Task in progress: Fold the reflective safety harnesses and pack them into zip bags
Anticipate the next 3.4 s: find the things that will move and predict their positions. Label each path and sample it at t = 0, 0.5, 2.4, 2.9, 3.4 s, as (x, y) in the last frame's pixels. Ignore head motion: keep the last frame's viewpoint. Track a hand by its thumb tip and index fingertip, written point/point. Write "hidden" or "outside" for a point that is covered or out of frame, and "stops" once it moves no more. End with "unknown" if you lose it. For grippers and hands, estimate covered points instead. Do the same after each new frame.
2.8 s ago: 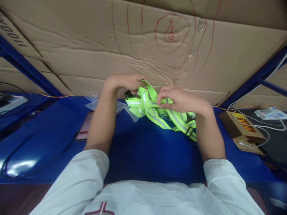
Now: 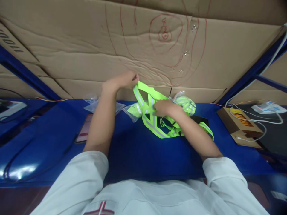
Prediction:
neon green reflective harness with black buckle: (159, 115) (161, 106) (143, 99) (135, 101) (146, 103)
left hand: (136, 83)/(137, 84) (146, 84)/(146, 80) (88, 25)/(84, 11) unknown
right hand: (155, 115)/(158, 112) (169, 85)/(169, 85) (174, 93)/(160, 71) (163, 114)/(157, 105) (197, 95)/(190, 94)

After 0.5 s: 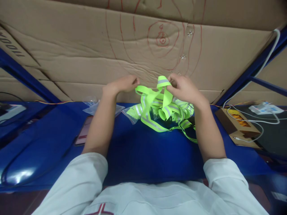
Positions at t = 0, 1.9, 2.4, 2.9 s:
neon green reflective harness with black buckle: (161, 107) (142, 101) (134, 103) (145, 105)
left hand: (145, 86)/(145, 83) (89, 32)/(86, 20) unknown
right hand: (168, 87)/(167, 87) (172, 94)/(158, 73) (163, 115)/(157, 106) (195, 96)/(188, 95)

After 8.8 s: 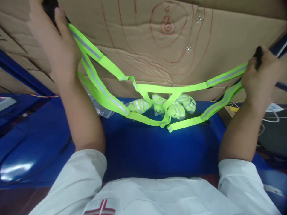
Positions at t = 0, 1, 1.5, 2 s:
neon green reflective harness with black buckle: (159, 99) (152, 105) (155, 108) (139, 97)
left hand: (55, 8)/outside (151, 64)/(156, 35) (155, 71)/(162, 41) (96, 1)/outside
right hand: (253, 59)/(259, 46) (168, 63)/(161, 44) (169, 68)/(164, 47) (153, 95)/(152, 92)

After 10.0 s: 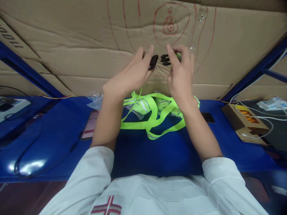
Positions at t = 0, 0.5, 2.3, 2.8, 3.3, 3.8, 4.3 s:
neon green reflective harness with black buckle: (152, 109) (154, 109) (164, 93) (160, 89) (160, 90) (170, 96) (176, 87)
left hand: (156, 68)/(158, 47) (158, 68)/(156, 36) (175, 58)/(174, 61) (168, 59)/(166, 46) (169, 65)/(166, 47) (177, 68)/(179, 71) (186, 81)/(185, 74)
right hand: (174, 68)/(163, 47) (166, 69)/(164, 40) (202, 21)/(181, 60) (170, 51)/(165, 62) (172, 44)/(167, 54) (180, 47)/(185, 56) (199, 32)/(191, 44)

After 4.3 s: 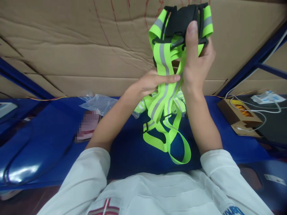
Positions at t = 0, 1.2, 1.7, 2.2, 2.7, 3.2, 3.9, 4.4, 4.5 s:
neon green reflective harness with black buckle: (170, 84) (179, 130) (177, 136) (187, 128) (186, 125) (182, 130) (177, 133) stops
left hand: (181, 77)/(180, 70) (193, 135)/(194, 134) (189, 142)/(195, 138) unknown
right hand: (192, 23)/(184, 37) (197, 91)/(195, 96) (193, 113)/(190, 107) (213, 109)/(217, 97) (208, 96)/(206, 94) (195, 100)/(194, 98) (194, 108)/(190, 101) (194, 111)/(184, 107) (193, 111)/(183, 106)

